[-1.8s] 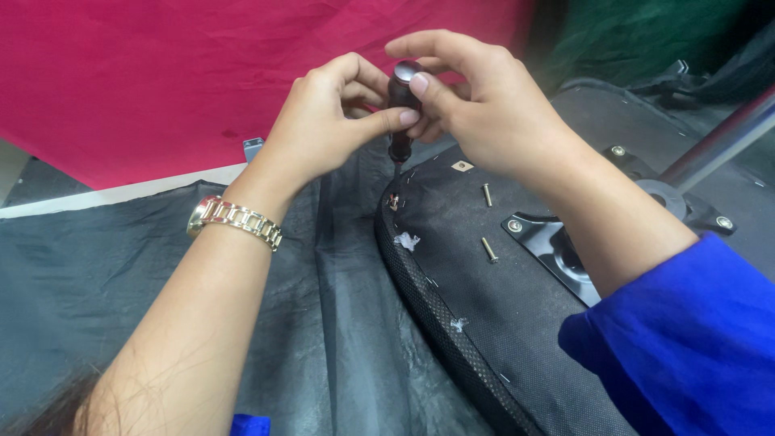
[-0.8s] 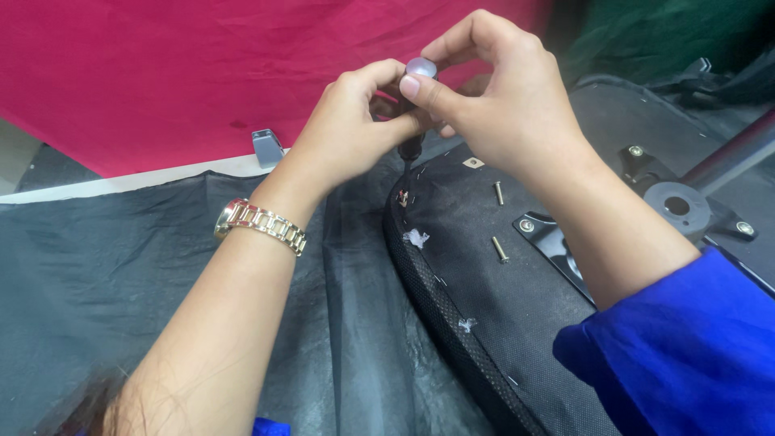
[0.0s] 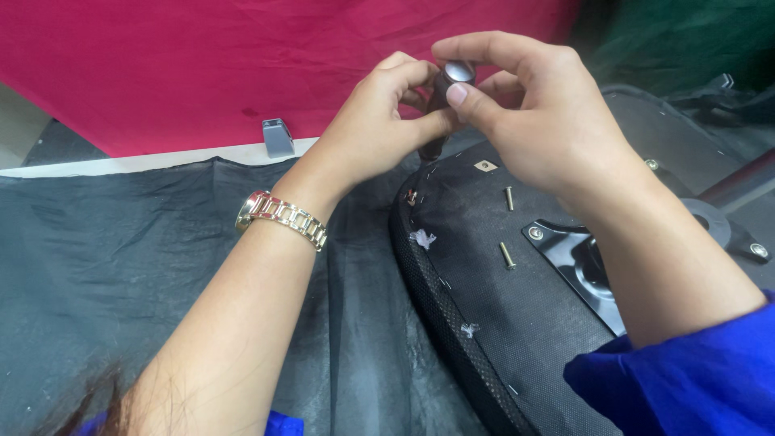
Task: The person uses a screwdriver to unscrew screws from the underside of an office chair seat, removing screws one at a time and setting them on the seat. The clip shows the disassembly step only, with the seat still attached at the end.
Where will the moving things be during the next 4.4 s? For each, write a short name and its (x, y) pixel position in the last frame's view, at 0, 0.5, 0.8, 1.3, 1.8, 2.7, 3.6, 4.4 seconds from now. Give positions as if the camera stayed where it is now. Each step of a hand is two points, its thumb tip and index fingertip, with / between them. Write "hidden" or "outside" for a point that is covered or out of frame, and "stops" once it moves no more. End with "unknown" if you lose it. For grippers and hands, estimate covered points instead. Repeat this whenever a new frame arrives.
left hand: (468, 121)/(454, 94) (467, 124)/(445, 70) (476, 129)/(460, 92) (484, 130)/(471, 83) (480, 139)/(469, 102) (471, 117)/(461, 87) (478, 127)/(467, 93) (477, 128)/(459, 76)
right hand: (446, 94)/(440, 48) (451, 87)/(461, 49) (451, 81)/(460, 50) (468, 80)/(453, 43) (447, 94)/(471, 70) (471, 77)/(459, 56) (459, 79)/(480, 65) (451, 90)/(454, 62)

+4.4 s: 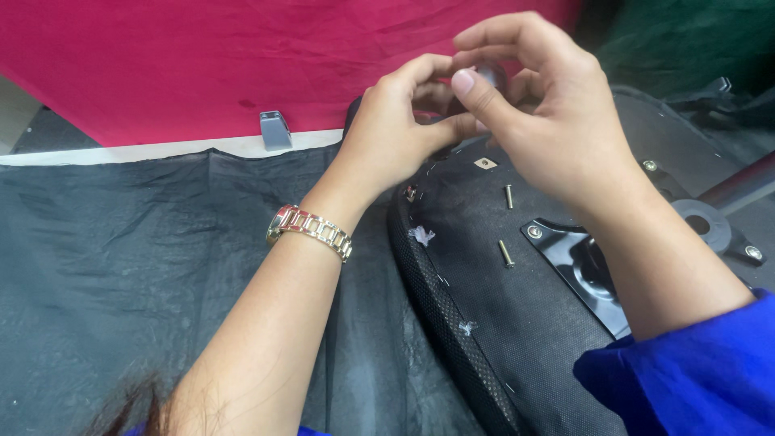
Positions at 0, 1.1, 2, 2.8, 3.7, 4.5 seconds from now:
left hand: (485, 123)/(467, 69) (489, 130)/(478, 96) (479, 111)/(468, 78) (464, 105)/(454, 73) (483, 142)/(471, 102) (473, 139)/(470, 98)
right hand: (461, 83)/(465, 54) (459, 84)/(483, 58) (478, 76)/(487, 55) (466, 91)/(458, 51) (459, 96)/(476, 57) (457, 91)/(471, 55)

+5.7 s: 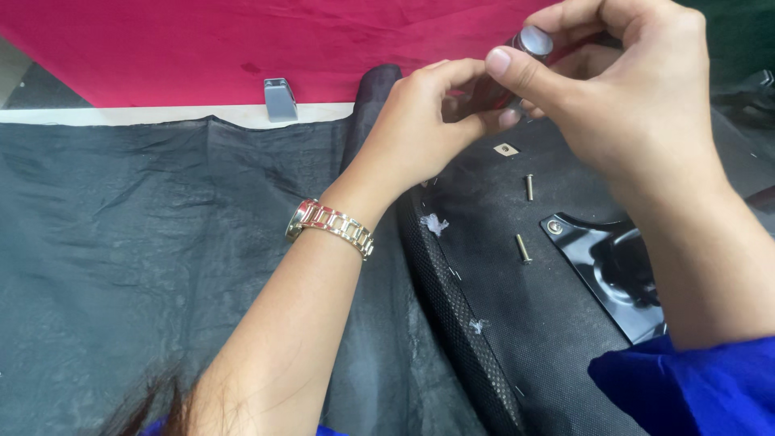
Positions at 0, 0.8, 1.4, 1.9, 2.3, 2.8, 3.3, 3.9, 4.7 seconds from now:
screwdriver with black and red handle: (487, 98) (475, 99) (477, 99) (473, 96) (471, 92) (471, 100) (477, 101) stops
brass-colored screw: (426, 182) (437, 180) (440, 179) (443, 178) (433, 181) (422, 184) (424, 183) stops
left hand: (509, 120)/(504, 79) (498, 117)/(501, 77) (494, 122)/(488, 87) (497, 119)/(490, 85) (492, 114)/(486, 83) (500, 113)/(490, 67) (512, 112)/(504, 69) (519, 108)/(506, 75) (510, 106)/(504, 48)
right hand: (505, 51)/(529, 19) (504, 64)/(497, 19) (504, 68)/(507, 24) (512, 40)/(495, 15) (492, 43)/(506, 6) (486, 51)/(501, 25) (494, 59)/(522, 31) (507, 52)/(524, 35) (500, 50)/(503, 26)

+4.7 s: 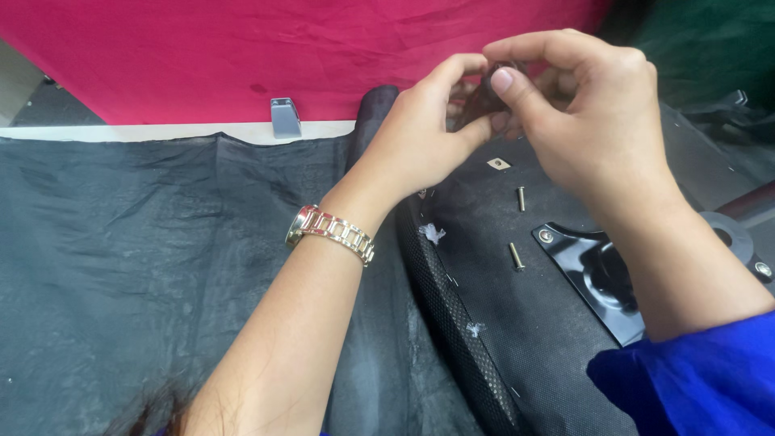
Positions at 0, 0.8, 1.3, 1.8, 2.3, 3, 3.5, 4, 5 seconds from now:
screwdriver with black and red handle: (472, 116) (464, 120) (464, 118) (467, 130) (462, 134) (467, 123) (461, 117) (457, 111) (441, 122)
brass-colored screw: (423, 193) hidden hidden hidden hidden (457, 181) (437, 188) (434, 188) (414, 190)
left hand: (501, 123)/(494, 70) (494, 129)/(489, 95) (495, 131)/(480, 90) (490, 140)/(485, 96) (496, 144)/(484, 94) (481, 137)/(475, 78) (482, 127)/(482, 98) (470, 144)/(472, 114) (431, 223)/(412, 170)
right hand: (490, 72)/(493, 51) (480, 84)/(498, 49) (483, 79)/(499, 55) (478, 98)/(505, 76) (480, 101)/(504, 81) (478, 107)/(477, 66) (472, 82)/(472, 52) (479, 69)/(484, 24) (439, 80)/(458, 51)

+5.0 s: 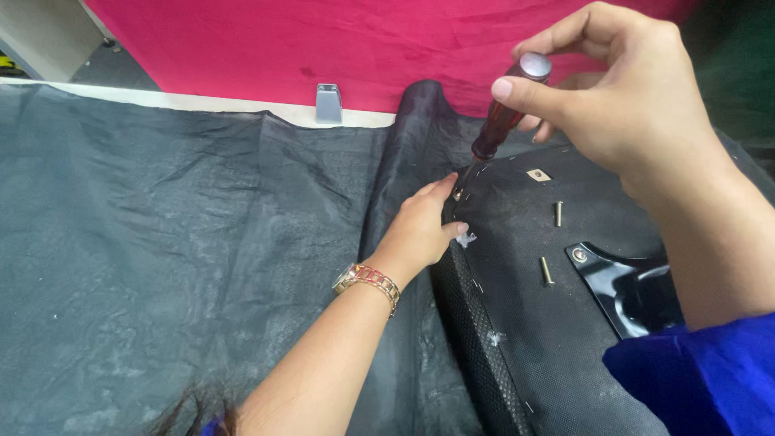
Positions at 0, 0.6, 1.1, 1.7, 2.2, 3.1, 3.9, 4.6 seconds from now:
screwdriver with black and red handle: (495, 128) (501, 133) (500, 130) (502, 130) (502, 129) (497, 122) (504, 123) (516, 120)
left hand: (463, 228)/(451, 172) (461, 231)/(456, 176) (462, 229)/(455, 176) (461, 227)/(455, 176) (462, 228)/(456, 178) (549, 125)/(533, 99) (543, 132)/(538, 106) (548, 128)/(531, 102)
right hand: (501, 86)/(524, 57) (509, 85)/(534, 59) (515, 90)/(545, 65) (520, 79)/(553, 68) (532, 82)/(540, 55) (519, 77)/(549, 55) (549, 81)/(539, 58) (563, 63)/(555, 51)

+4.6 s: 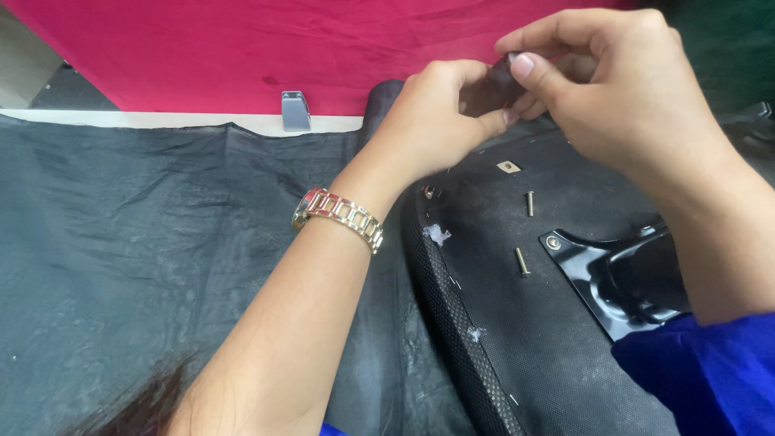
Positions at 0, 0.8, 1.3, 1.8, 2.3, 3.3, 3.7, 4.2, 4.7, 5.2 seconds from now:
screwdriver with black and red handle: (476, 115) (483, 115) (472, 118) (466, 120) (468, 117) (640, 182) outside outside outside outside
left hand: (508, 121)/(490, 98) (509, 116)/(511, 87) (502, 125)/(494, 97) (489, 131)/(481, 101) (483, 137)/(481, 115) (614, 218)/(598, 171) outside/(737, 389) outside outside outside
right hand: (511, 57)/(504, 47) (502, 57)/(515, 51) (498, 74)/(498, 45) (478, 73)/(489, 42) (483, 69)/(499, 47) (668, 150)/(686, 118) outside outside outside outside

